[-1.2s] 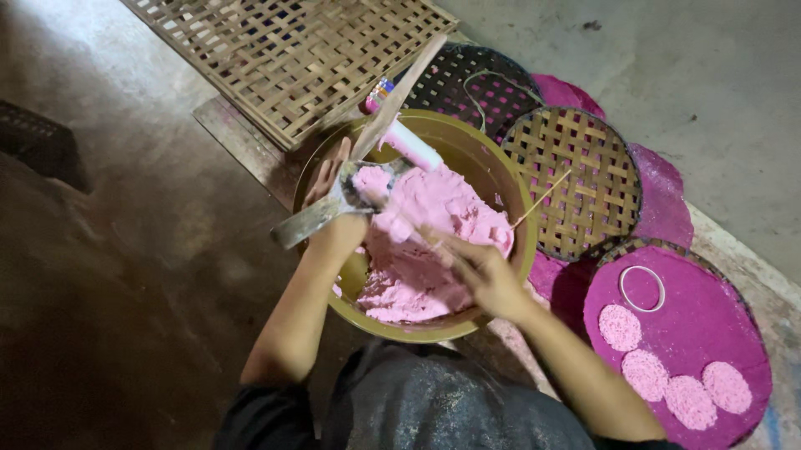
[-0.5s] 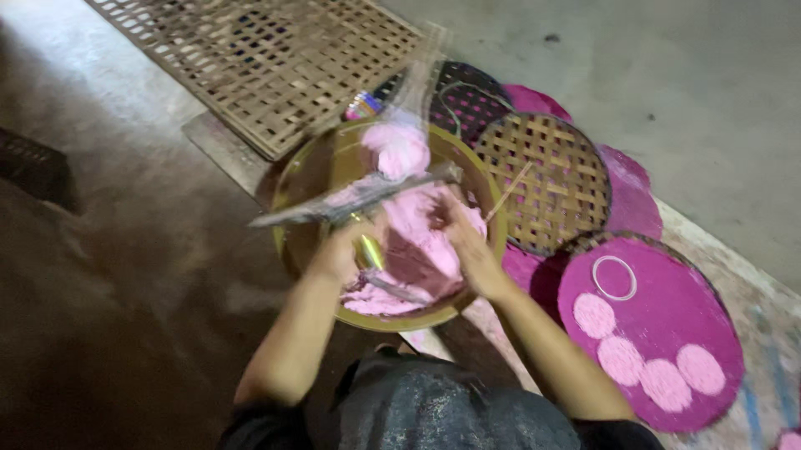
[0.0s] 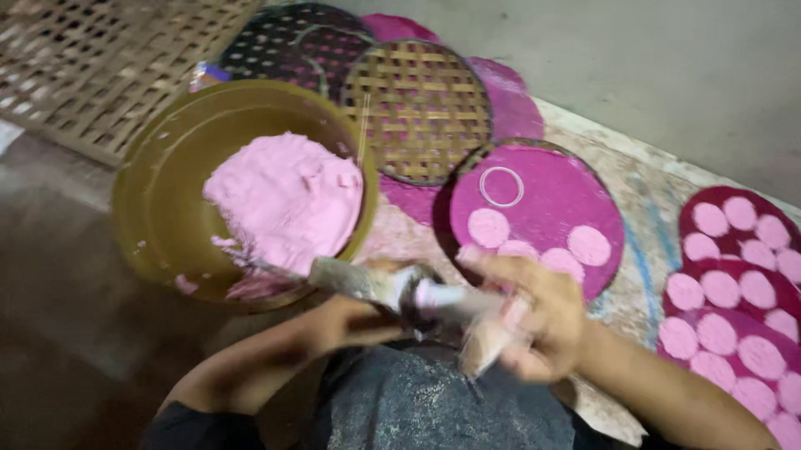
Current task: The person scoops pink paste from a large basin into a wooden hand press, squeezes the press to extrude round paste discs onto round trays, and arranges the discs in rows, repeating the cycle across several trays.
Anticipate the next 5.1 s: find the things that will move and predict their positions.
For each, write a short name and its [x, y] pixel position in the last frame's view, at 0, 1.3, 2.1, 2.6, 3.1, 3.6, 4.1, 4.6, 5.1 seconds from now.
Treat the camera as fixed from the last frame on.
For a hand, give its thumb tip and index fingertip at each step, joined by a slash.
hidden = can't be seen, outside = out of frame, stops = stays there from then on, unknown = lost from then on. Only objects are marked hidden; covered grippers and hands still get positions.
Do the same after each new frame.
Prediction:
wooden hand press with brass cylinder: [432, 300] [648, 290] [540, 260] [509, 218] [525, 215] [521, 223] [520, 210] [627, 242] [713, 316]
white ring mold: [502, 186] [502, 186] [502, 186] [502, 186] [502, 186] [502, 186] [502, 186] [497, 235] [541, 229]
left hand: [436, 312]/[439, 286] [469, 250]/[449, 205] [477, 163]/[525, 152] [441, 145]/[448, 151] [464, 141]/[471, 148] [460, 150]/[469, 156] [467, 130]/[478, 137] [476, 271]/[500, 216] [517, 258]/[544, 199]
right hand: [503, 351]/[476, 311] [590, 339]/[596, 305] [588, 291]/[539, 331] [545, 240]/[543, 293] [552, 239]/[551, 262] [549, 244]/[548, 282] [546, 236]/[541, 251] [656, 289]/[597, 277] [727, 371]/[671, 327]

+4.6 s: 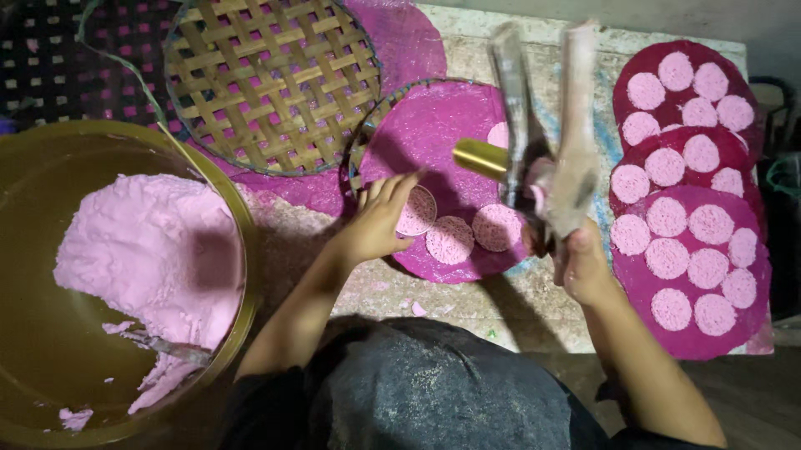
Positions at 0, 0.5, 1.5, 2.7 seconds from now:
wooden hand press with brass cylinder: [551, 181] [655, 231] [471, 178] [485, 146]
white ring mold: [413, 210] [460, 181] hidden [463, 190]
left hand: [412, 243]/[416, 175] [451, 211]/[460, 136] [374, 108]/[401, 129] [395, 73]/[422, 94]
right hand: [588, 236]/[530, 224] [674, 293]/[616, 247] [503, 191]/[514, 218] [517, 169]/[528, 181]

